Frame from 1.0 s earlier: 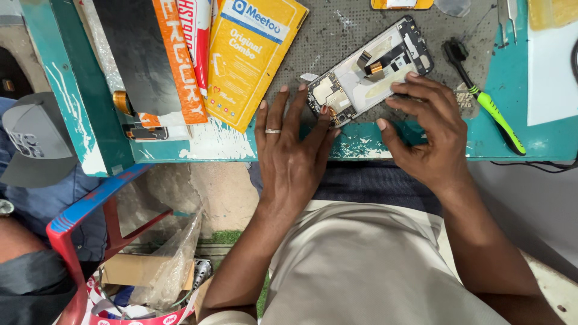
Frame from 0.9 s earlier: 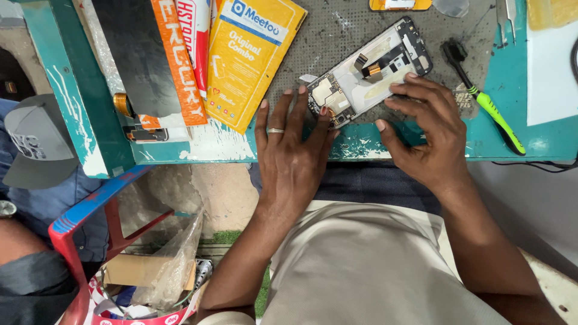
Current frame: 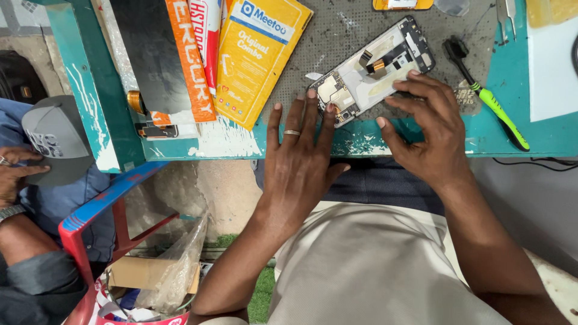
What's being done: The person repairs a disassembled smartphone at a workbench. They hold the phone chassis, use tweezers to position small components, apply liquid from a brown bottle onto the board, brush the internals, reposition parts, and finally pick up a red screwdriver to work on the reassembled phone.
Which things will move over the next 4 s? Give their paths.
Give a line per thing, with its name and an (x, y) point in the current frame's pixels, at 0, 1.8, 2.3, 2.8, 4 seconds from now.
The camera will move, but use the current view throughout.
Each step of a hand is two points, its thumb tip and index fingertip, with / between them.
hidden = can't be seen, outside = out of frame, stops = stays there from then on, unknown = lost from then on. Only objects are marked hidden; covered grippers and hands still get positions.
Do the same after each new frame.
red screwdriver: hidden outside hidden hidden (487, 97)
open smartphone chassis: (370, 71) (387, 63) stops
orange-yellow phone back cover: (402, 5) (402, 5) outside outside outside
left hand: (346, 170)/(331, 106) (338, 110)/(331, 89) (339, 111)/(330, 89) (330, 50)/(325, 43) (322, 52)/(312, 48)
right hand: (382, 119)/(389, 101) (465, 11)/outside outside unknown

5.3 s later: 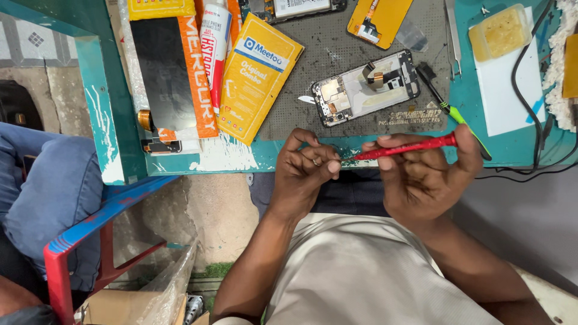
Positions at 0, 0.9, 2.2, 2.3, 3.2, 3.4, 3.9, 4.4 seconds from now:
red screwdriver: (406, 147) (334, 80) (318, 76) (324, 83) (319, 77) (314, 79) (458, 105) (502, 106)
left hand: (336, 164)/(317, 143) (330, 111)/(304, 80) (330, 111)/(288, 65) (330, 113)/(288, 63) (326, 116)/(282, 62) (324, 117)/(281, 62) (325, 115)/(294, 66) (317, 113)/(300, 95)
right hand: (383, 159)/(458, 135) (331, 95)/(349, 66) (324, 93)/(331, 69) (318, 94)/(327, 66) (315, 97)/(319, 70) (316, 101)/(319, 79) (419, 111)/(497, 99) (459, 111)/(468, 104)

